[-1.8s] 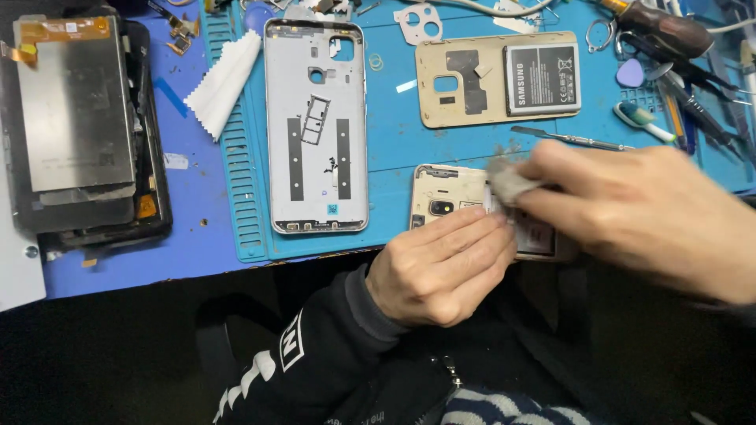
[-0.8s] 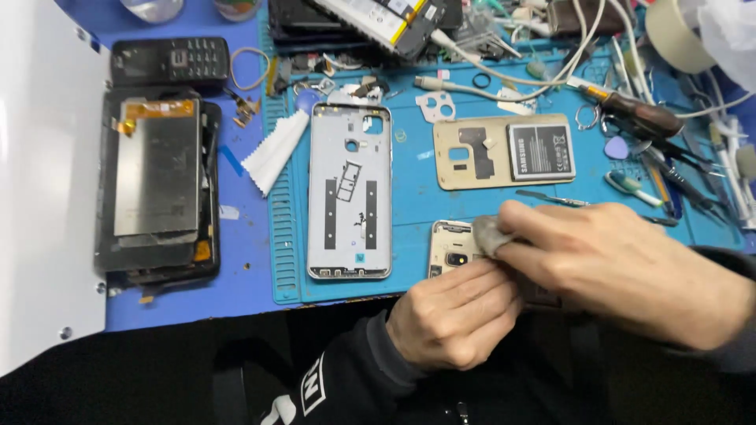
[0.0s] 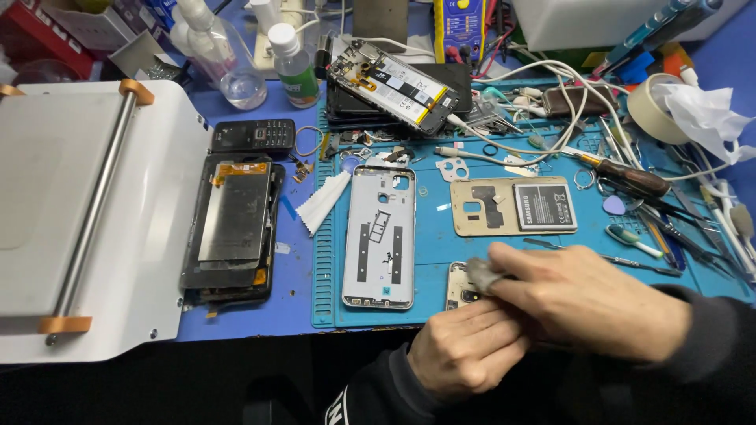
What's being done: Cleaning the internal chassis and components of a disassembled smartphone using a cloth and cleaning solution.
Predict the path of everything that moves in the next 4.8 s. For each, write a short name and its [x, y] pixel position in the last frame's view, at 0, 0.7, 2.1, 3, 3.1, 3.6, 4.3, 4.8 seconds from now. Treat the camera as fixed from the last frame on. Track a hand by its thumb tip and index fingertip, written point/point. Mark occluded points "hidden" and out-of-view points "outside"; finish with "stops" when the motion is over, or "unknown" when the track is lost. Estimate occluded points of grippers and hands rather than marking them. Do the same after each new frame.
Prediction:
wadded gray-white cleaning cloth: [484, 275] [575, 260] [529, 254] [484, 247] [474, 249] [557, 243] [508, 256] [534, 252]
left hand: [509, 350]/[520, 335] [523, 341]/[532, 328] [515, 342]/[521, 327] [513, 346]/[512, 336] [514, 347]/[512, 337] [513, 326]/[521, 312] [523, 337]/[532, 321] [521, 337]/[531, 323]
right hand: [531, 316]/[512, 293] [565, 286]/[580, 273] [512, 274]/[522, 257] [477, 268]/[484, 251] [476, 269]/[484, 251] [546, 264]/[548, 248] [513, 277]/[513, 258] [527, 277]/[533, 260]

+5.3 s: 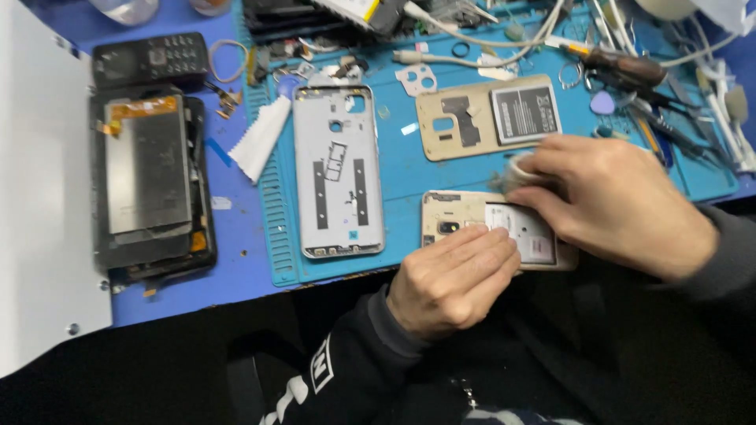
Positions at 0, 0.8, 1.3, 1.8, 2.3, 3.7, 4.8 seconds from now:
gold smartphone chassis: [499, 230] [491, 221] [490, 223] [477, 225] [480, 223] [490, 228] [471, 224]
wadded gray-white cleaning cloth: [521, 174] [495, 171] [541, 174] [441, 209] [461, 205] [445, 188] [427, 205]
left hand: [502, 266]/[513, 252] [501, 257]/[508, 245] [497, 256]/[505, 245] [482, 271]/[488, 259] [486, 268]/[486, 265] [485, 274]/[490, 264] [474, 269]/[477, 262]
right hand: [506, 197]/[510, 180] [506, 195]/[513, 172] [525, 195]/[529, 177] [494, 224]/[472, 209] [493, 233]/[468, 214] [490, 228]/[462, 213] [485, 236]/[453, 215]

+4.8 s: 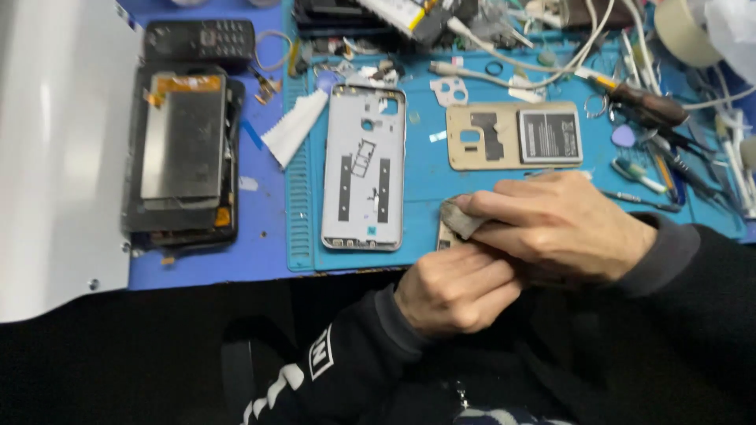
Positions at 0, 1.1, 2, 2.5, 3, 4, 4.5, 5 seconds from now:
gold smartphone chassis: [506, 242] [508, 250] [518, 252] [518, 250] [500, 238] [486, 240] stops
wadded gray-white cleaning cloth: [459, 217] [486, 231] [480, 217] [497, 218] [493, 227] [470, 221] [465, 232] [475, 226]
left hand: [504, 288]/[509, 281] [509, 291]/[514, 283] [512, 292]/[524, 280] [508, 290]/[522, 278] [497, 290]/[510, 270] [486, 288]/[499, 273] [488, 290]/[499, 276] [491, 292]/[502, 279]
right hand: [515, 256]/[484, 231] [517, 247]/[490, 229] [527, 254]/[497, 236] [527, 252]/[504, 232] [528, 250]/[509, 234] [510, 243]/[494, 229] [504, 255]/[477, 237] [506, 253]/[488, 234]

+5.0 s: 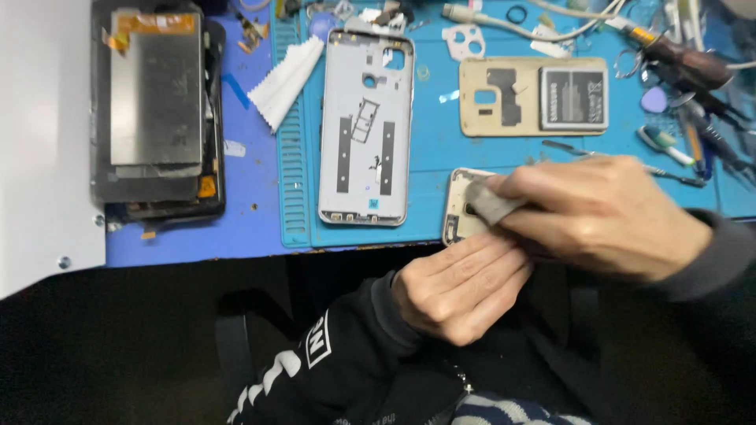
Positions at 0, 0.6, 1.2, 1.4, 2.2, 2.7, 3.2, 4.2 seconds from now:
gold smartphone chassis: [506, 222] [515, 218] [511, 222] [512, 220] [512, 219] [510, 215] [500, 216] [484, 220]
wadded gray-white cleaning cloth: [490, 202] [494, 176] [497, 180] [508, 181] [507, 179] [495, 176] [479, 178] [469, 180]
left hand: [505, 275]/[519, 261] [520, 276]/[536, 258] [516, 284]/[532, 266] [517, 281]/[531, 263] [514, 280]/[523, 267] [513, 277]/[523, 264] [508, 273]/[516, 262] [499, 280]/[510, 264]
right hand: [523, 233]/[504, 212] [491, 202]/[494, 180] [491, 206]/[501, 189] [493, 204]/[503, 186] [490, 205]/[504, 188] [489, 205]/[501, 188] [486, 203]/[501, 186] [483, 203]/[493, 183]

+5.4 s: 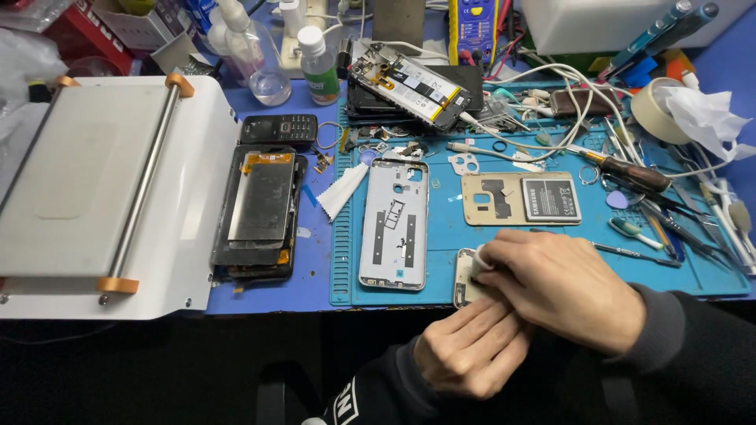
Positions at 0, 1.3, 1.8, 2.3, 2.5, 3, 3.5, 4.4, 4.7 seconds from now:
gold smartphone chassis: [496, 289] [514, 303] [505, 308] [500, 308] [497, 309] [501, 313] [502, 311] stops
wadded gray-white cleaning cloth: [481, 262] [595, 251] [535, 263] [517, 258] [520, 261] [516, 265] [511, 261] [520, 260] [519, 256]
left hand: [513, 340]/[518, 322] [511, 341]/[525, 323] [500, 342]/[488, 354] [500, 338]/[485, 353] [501, 338]/[485, 353] [502, 342]/[487, 357] [503, 339]/[488, 354] stops
right hand: [489, 277]/[496, 264] [589, 265]/[593, 247] [534, 272]/[542, 261] [514, 269]/[519, 259] [517, 272]/[523, 261] [516, 273]/[523, 262] [518, 272]/[522, 259] [516, 272]/[522, 260] [518, 266]/[523, 254]

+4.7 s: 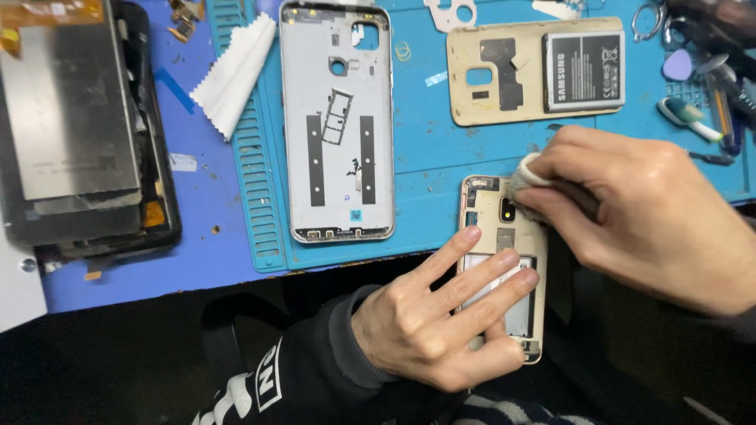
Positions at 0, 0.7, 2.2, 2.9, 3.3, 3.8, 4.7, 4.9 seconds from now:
gold smartphone chassis: [501, 267] [517, 278] [496, 284] [483, 269] stops
wadded gray-white cleaning cloth: [528, 181] [495, 195] [484, 185] [490, 192] [487, 221] [503, 201] [485, 220] [509, 219]
left hand: [495, 307]/[475, 330] [508, 337]/[479, 330] [497, 323]/[479, 334] [483, 311]/[466, 333] stops
right hand: [523, 197]/[534, 178] [548, 213]/[510, 198] [540, 212]/[490, 196] [541, 210]/[481, 199] [538, 219]/[482, 210] [534, 221]/[496, 206] [512, 229]/[513, 221] [519, 236]/[522, 224]

